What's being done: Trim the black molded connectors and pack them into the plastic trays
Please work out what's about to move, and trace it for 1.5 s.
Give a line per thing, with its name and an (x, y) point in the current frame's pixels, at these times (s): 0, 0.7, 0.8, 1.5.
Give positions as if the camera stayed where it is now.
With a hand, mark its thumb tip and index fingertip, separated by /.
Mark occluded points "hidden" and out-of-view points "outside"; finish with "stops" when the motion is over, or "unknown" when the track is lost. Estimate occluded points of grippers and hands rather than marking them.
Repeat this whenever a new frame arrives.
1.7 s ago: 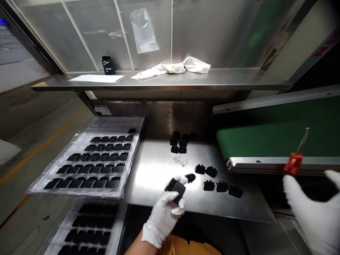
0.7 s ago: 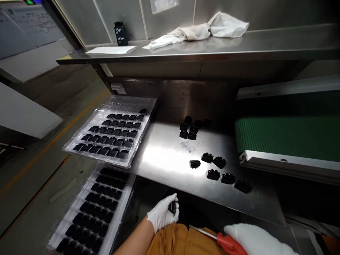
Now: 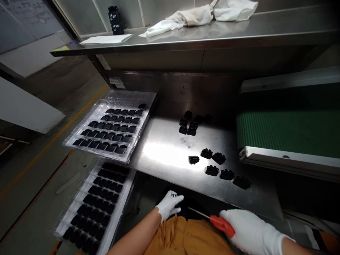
red air blow gun: (221, 225) (213, 227) (212, 227) (211, 223)
black molded connector: (174, 196) (171, 197) (171, 197) (167, 200)
left hand: (183, 197)/(178, 194) (178, 191)/(174, 190) (177, 189)/(173, 189) (169, 196)/(170, 191)
right hand: (229, 227)/(229, 231) (221, 228)/(220, 230) (219, 229)/(218, 230) (218, 226)/(218, 230)

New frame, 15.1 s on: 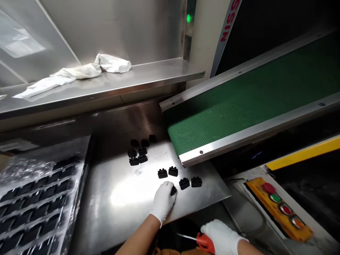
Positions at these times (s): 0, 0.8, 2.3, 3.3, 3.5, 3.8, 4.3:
red air blow gun: (205, 242) outside outside (213, 253) outside (209, 252) outside
black molded connector: (173, 190) outside outside (173, 254) (173, 252) (176, 254) (172, 250)
left hand: (175, 191)/(176, 192) (170, 240)/(171, 244) (178, 248)/(177, 249) (170, 237)/(172, 241) (169, 233)/(172, 241) (174, 231)/(177, 242) (177, 241)/(172, 241)
right hand: (206, 252)/(209, 245) outside outside outside outside outside/(217, 254) outside

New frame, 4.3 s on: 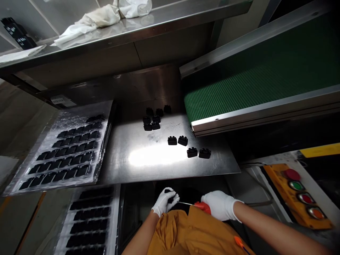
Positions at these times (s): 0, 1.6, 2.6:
red air blow gun: (202, 208) (210, 204) (199, 205)
black molded connector: (170, 196) (165, 200) (146, 201)
left hand: (175, 191)/(171, 191) (161, 184)/(167, 189) (138, 181)/(147, 188)
right hand: (206, 215)/(207, 210) (213, 209)/(210, 209) (197, 213)/(197, 212)

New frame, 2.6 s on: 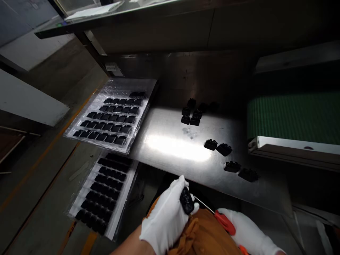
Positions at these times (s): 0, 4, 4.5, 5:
red air blow gun: (224, 222) hidden hidden (224, 215)
black molded connector: (186, 200) (125, 91) stops
black molded connector: (210, 145) (209, 140) (192, 159) (182, 188)
left hand: (180, 175)/(187, 186) (214, 145)/(217, 133) (201, 162)/(201, 161) (184, 179)/(182, 180)

